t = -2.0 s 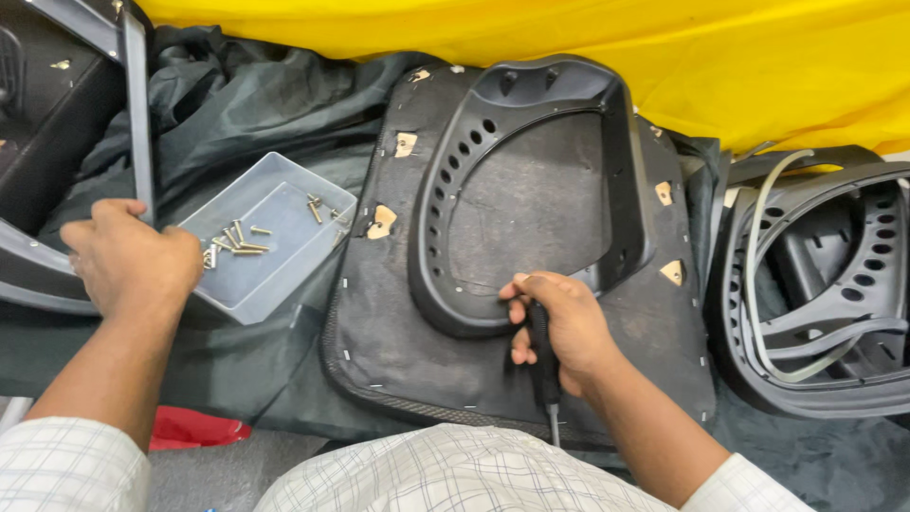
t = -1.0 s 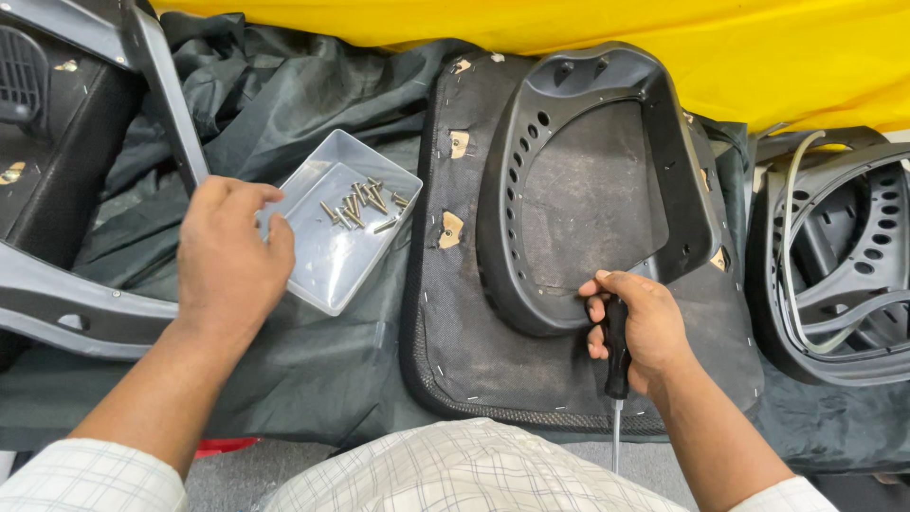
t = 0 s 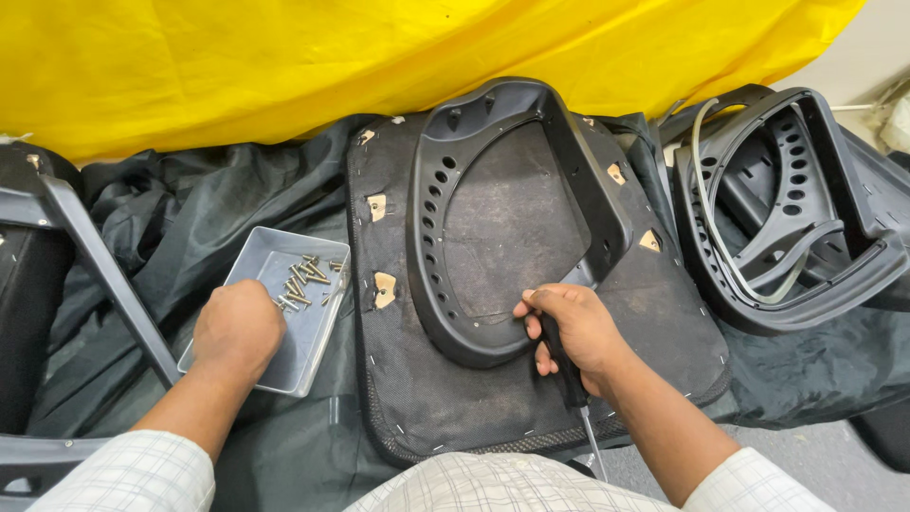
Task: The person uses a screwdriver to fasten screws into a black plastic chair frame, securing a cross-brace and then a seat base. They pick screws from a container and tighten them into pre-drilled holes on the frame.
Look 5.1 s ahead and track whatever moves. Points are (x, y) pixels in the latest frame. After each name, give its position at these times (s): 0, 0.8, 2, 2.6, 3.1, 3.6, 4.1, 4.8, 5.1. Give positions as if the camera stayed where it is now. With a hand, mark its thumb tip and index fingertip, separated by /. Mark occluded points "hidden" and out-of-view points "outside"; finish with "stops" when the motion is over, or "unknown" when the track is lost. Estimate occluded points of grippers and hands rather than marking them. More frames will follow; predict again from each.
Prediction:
black-handled screwdriver: (572, 387) (587, 373) (613, 368) (618, 368) (617, 364) (658, 265) (674, 226) (671, 224) (666, 222)
black plastic armrest frame with holes: (432, 168) (438, 163) (465, 178) (476, 178) stops
small black screw: hidden hidden hidden (490, 287) (511, 285) (531, 283) (550, 282) stops
left hand: (263, 311)/(260, 310) (247, 312)/(246, 312) (289, 313)/(282, 301) (498, 295)/(490, 283) (532, 299)/(521, 292) (546, 287)/(544, 286) stops
right hand: (531, 292)/(522, 317) (535, 288)/(530, 312) (554, 298)/(541, 321) (562, 310)/(542, 321) (578, 331)/(546, 315) (672, 238)/(685, 187) (720, 198)/(755, 166) (727, 192)/(751, 162) (720, 192)/(743, 151)

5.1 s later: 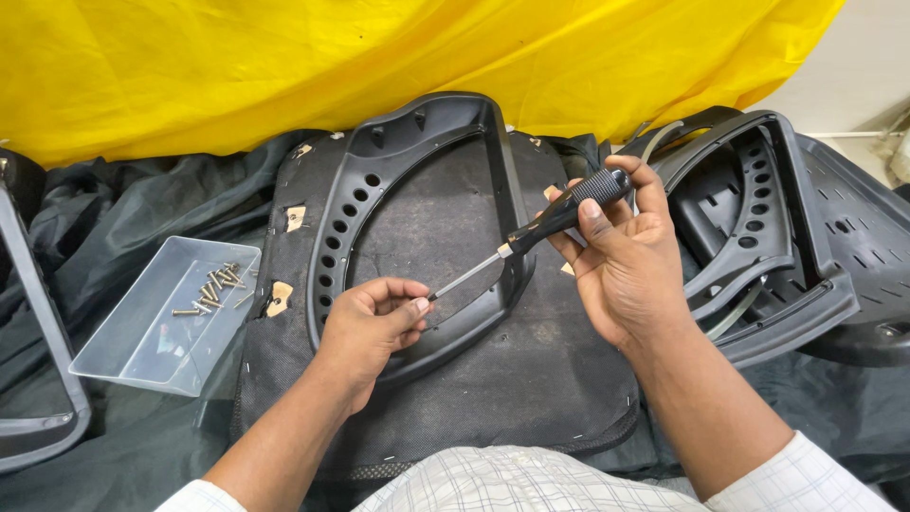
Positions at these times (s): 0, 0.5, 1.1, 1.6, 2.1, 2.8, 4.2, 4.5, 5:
black-handled screwdriver: (532, 235) (520, 225) (528, 220) (532, 216) (512, 233) (493, 239) (462, 239) (458, 240) (470, 247)
small black screw: (429, 299) (424, 295) (435, 297) (442, 294) (442, 308) (436, 312) (433, 315) (436, 318) (442, 323)
left hand: (423, 302)/(429, 297) (417, 298)/(421, 293) (428, 300)/(431, 292) (406, 281)/(420, 278) (430, 305)/(427, 308) (428, 316)/(432, 315) (430, 316)/(430, 314) (434, 317)/(438, 316) (434, 322)/(435, 320)
right hand: (583, 204)/(613, 159) (580, 202)/(590, 142) (576, 184)/(593, 134) (579, 181)/(600, 130) (541, 206)/(559, 151) (517, 216)/(525, 158) (458, 205)/(475, 166) (470, 170)/(466, 160) (488, 190)/(486, 172)

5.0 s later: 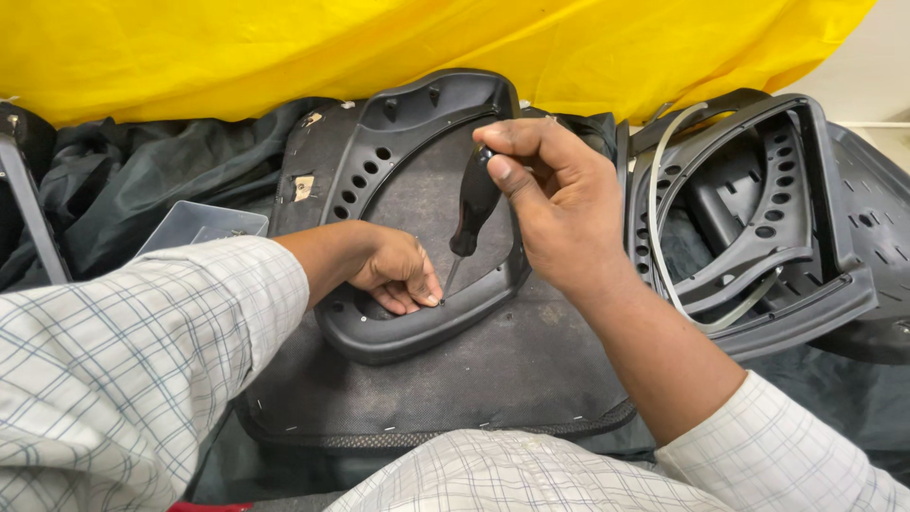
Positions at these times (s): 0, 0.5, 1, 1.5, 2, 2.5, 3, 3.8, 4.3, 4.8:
black-handled screwdriver: (469, 223) (454, 224) (456, 231) (463, 233) (402, 236) (381, 220) (375, 213) (386, 221) (381, 215) (396, 208)
black plastic armrest frame with holes: (361, 158) (363, 154) (370, 152) (368, 161) (322, 150) (294, 133) stops
small black screw: (441, 303) (443, 305) (460, 300) (459, 306) (378, 304) hidden hidden hidden hidden hidden
left hand: (435, 302)/(437, 300) (436, 309)/(436, 309) (424, 283)/(424, 299) (426, 291)/(436, 307) (411, 316)/(403, 294) (400, 361)/(398, 304) (424, 355)/(391, 324) (418, 353)/(391, 324) stops
right hand: (490, 162)/(489, 142) (446, 167)/(465, 152) (454, 189)/(451, 162) (464, 178)/(459, 166) (416, 191)/(421, 175) (414, 184)/(405, 161) (397, 190)/(391, 166) (407, 185)/(399, 162) (395, 194)/(384, 155) (417, 168)/(400, 123)

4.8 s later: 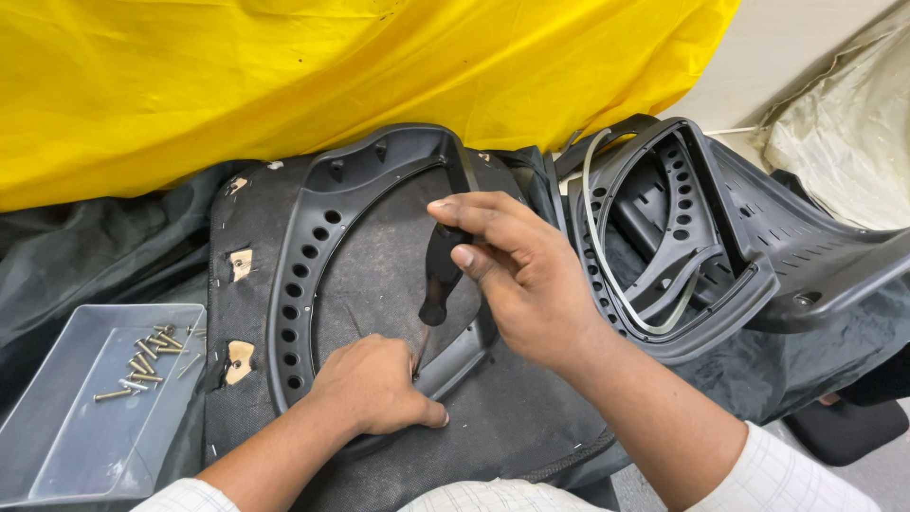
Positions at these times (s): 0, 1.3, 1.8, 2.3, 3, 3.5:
black-handled screwdriver: (437, 294) (439, 309) (447, 305) (432, 299) (442, 304) (432, 315)
right hand: (453, 252)/(431, 211) (434, 262)/(451, 240) (457, 244)/(471, 238) (427, 278)/(453, 239) (456, 292)/(428, 235) (443, 310)/(407, 252)

